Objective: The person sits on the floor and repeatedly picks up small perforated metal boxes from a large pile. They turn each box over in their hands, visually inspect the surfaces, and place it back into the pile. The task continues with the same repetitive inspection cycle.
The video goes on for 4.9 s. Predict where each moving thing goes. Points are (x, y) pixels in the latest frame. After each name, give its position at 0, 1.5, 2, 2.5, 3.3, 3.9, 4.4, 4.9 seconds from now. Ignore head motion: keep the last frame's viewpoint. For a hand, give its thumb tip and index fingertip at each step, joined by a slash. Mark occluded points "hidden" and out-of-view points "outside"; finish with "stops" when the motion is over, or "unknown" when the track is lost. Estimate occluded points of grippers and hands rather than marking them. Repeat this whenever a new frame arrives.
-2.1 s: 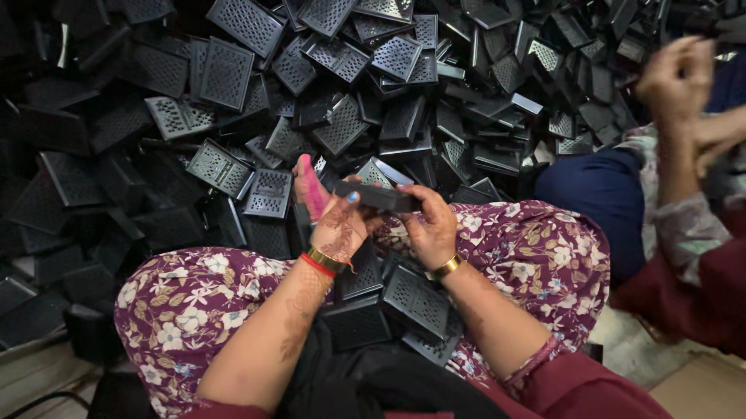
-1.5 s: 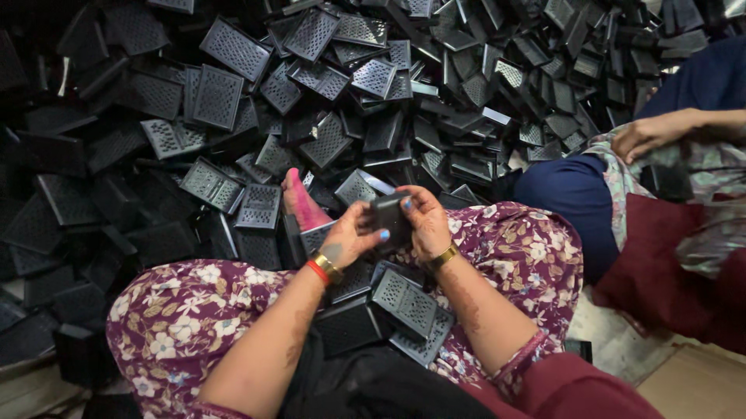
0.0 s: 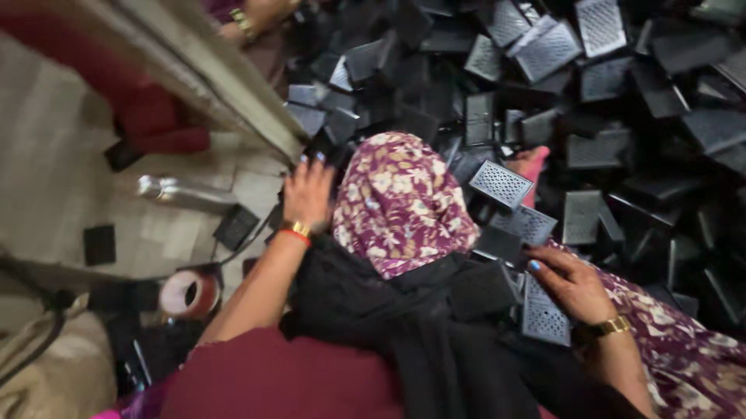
dark perforated box half: hidden hidden hidden hidden hidden (311, 202) (316, 205) (319, 163)
left hand: (330, 202)/(329, 169) (376, 152)/(386, 133) (277, 228)/(265, 215) (290, 210)/(239, 210) (292, 183)/(290, 180) (324, 208)/(275, 203) (308, 196)/(299, 202) (312, 178)/(306, 155)
right hand: (537, 269)/(530, 256) (521, 254)/(535, 214) (529, 254)/(544, 207) (525, 248)/(538, 208) (521, 252)/(534, 209) stops

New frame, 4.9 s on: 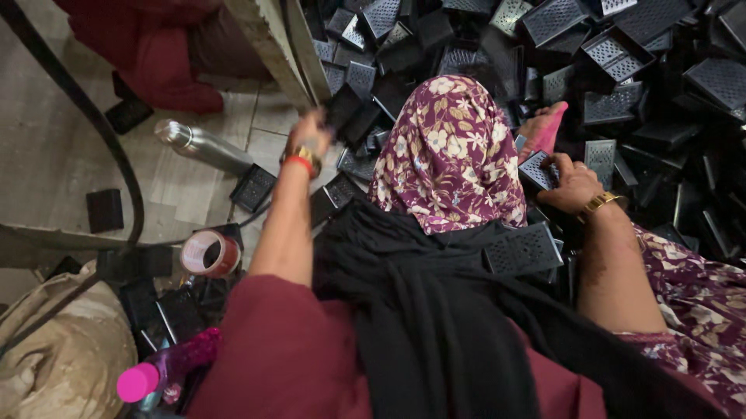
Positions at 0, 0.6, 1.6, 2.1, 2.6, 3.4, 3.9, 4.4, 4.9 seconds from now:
shiny perforated box half: (540, 171) (540, 168) (536, 167) (531, 165) (562, 162) hidden hidden hidden hidden
black box half: hidden (345, 189) (347, 108) (391, 25) hidden hidden hidden hidden hidden
left hand: (332, 127)/(324, 103) (343, 194)/(332, 183) (376, 97)/(373, 125) (420, 0)/(429, 15) (383, 158)/(380, 143) (399, 204)/(402, 193) (397, 204)/(399, 192) (403, 188)/(407, 173) (389, 201)/(395, 190)
right hand: (541, 199)/(550, 159) (541, 196)/(550, 158) (535, 195)/(544, 157) (529, 193)/(539, 154) (542, 184)/(565, 151) (498, 195)/(490, 154) (498, 180)/(494, 158) (492, 170)/(484, 163) (480, 171)/(476, 169)

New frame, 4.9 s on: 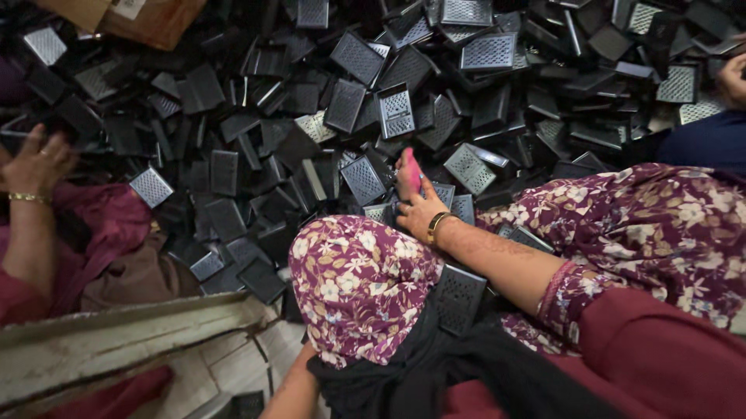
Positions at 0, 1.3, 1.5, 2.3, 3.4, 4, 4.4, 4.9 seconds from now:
left hand: (367, 302)/(365, 286) (371, 308)/(369, 293) (372, 308)/(369, 293) (368, 319)/(366, 303) (372, 317)/(370, 300) (368, 288)/(361, 273) (310, 278)/(279, 271) (399, 173)/(356, 159)
right hand: (409, 224)/(406, 222) (408, 227)/(403, 226) (405, 228)/(401, 228) (408, 226)/(397, 220) (410, 225)/(398, 216) (436, 229)/(426, 194) (438, 227)/(432, 180) (458, 223)/(449, 160)

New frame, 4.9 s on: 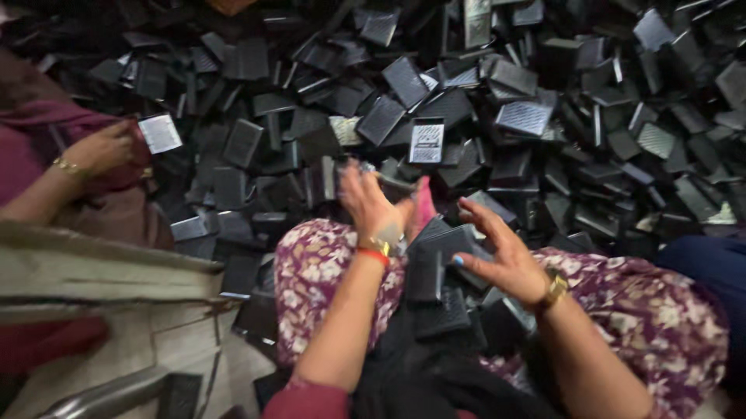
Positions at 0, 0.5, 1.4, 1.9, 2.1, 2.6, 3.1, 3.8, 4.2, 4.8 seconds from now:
black perforated box lid: hidden (491, 227) (437, 234) (461, 236) (477, 239) (476, 229) stops
black perforated box base: hidden (312, 152) (418, 182) (435, 242) (449, 244) (454, 241) stops
left hand: (414, 199)/(379, 173) (335, 165)/(324, 154) (432, 201)/(402, 159) (438, 254)/(420, 202) (462, 264)/(441, 202) (464, 258)/(448, 202) (469, 255)/(449, 201) (466, 254)/(446, 200) (463, 256)/(449, 204) (467, 258)/(451, 204)
right hand: (460, 262)/(468, 203) (479, 236)/(484, 217) (440, 254)/(444, 230) (476, 255)/(471, 228) (476, 268)/(472, 237) (484, 258)/(478, 234) (487, 254)/(478, 233) (494, 252)/(484, 234) (500, 254)/(489, 234) (501, 255)/(489, 234)

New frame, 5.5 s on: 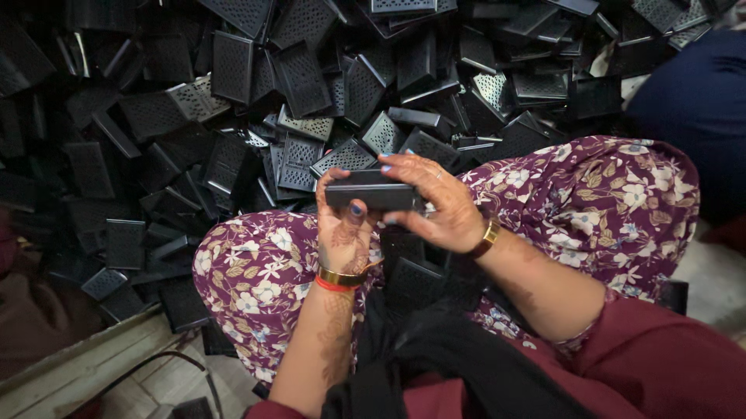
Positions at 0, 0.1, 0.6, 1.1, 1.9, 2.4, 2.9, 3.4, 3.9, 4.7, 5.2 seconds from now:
black perforated box lid: (371, 191) (372, 190) (448, 291) stops
black perforated box: hidden hidden hidden hidden (435, 149) (432, 146) (419, 134) (410, 135) (425, 205) hidden hidden
black perforated box lid: hidden hidden hidden hidden hidden hidden (305, 105) (305, 105) (308, 103) (414, 180) (443, 137)
left hand: (360, 209)/(342, 174) (360, 203)/(343, 172) (266, 138)/(264, 122) (263, 128)/(254, 122) (299, 153)/(289, 150) (288, 113)/(246, 67) (408, 142)/(393, 98) (399, 131)/(373, 103) (308, 102)/(290, 88) (374, 145)/(369, 132) (343, 108)/(328, 97)
right hand: (394, 217)/(389, 174) (399, 206)/(393, 175) (414, 253)/(398, 239) (407, 215)/(393, 198) (458, 124)/(423, 135) (453, 140)/(429, 128) (423, 162)/(441, 110) (412, 170)/(419, 118) (438, 170)/(421, 154) (442, 161)/(405, 135) (467, 116)/(428, 122)

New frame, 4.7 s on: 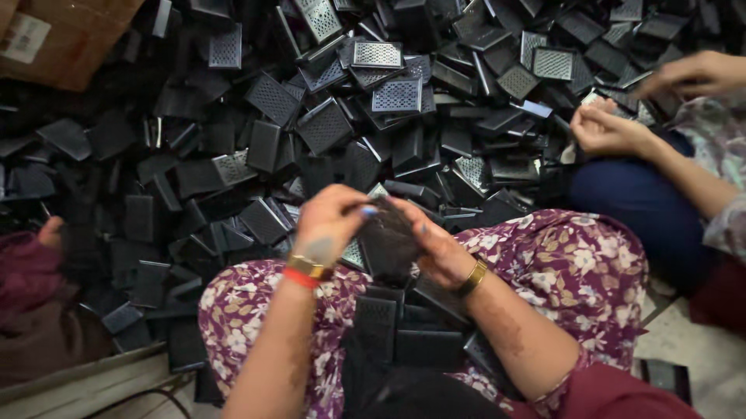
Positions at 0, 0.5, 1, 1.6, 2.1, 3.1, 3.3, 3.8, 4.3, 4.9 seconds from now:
black perforated box lid: (388, 236) (423, 206) (419, 208) (427, 204) (423, 201) (411, 206) (412, 201) (401, 209) (407, 200) (420, 351)
black perforated box half: hidden (340, 153) (385, 316) hidden hidden hidden hidden hidden hidden hidden
black perforated box base: hidden hidden hidden (348, 307) (350, 209) (388, 199) (383, 193) (388, 205) (402, 190) hidden
left hand: (364, 209)/(361, 198) (348, 180)/(336, 171) (407, 202)/(400, 184) (368, 281)/(357, 258) (327, 216)/(341, 190) (407, 209)/(374, 175) (406, 214)/(377, 171) (403, 222)/(386, 178) (390, 195)/(386, 185) (367, 189)/(367, 181)
right hand: (414, 223)/(388, 202) (446, 190)/(415, 194) (439, 197)/(414, 200) (451, 189)/(424, 193) (450, 184)/(413, 186) (422, 208)/(410, 192) (429, 199)/(412, 192) (410, 216)/(403, 191) (418, 202)/(425, 182) (435, 194)/(412, 203)

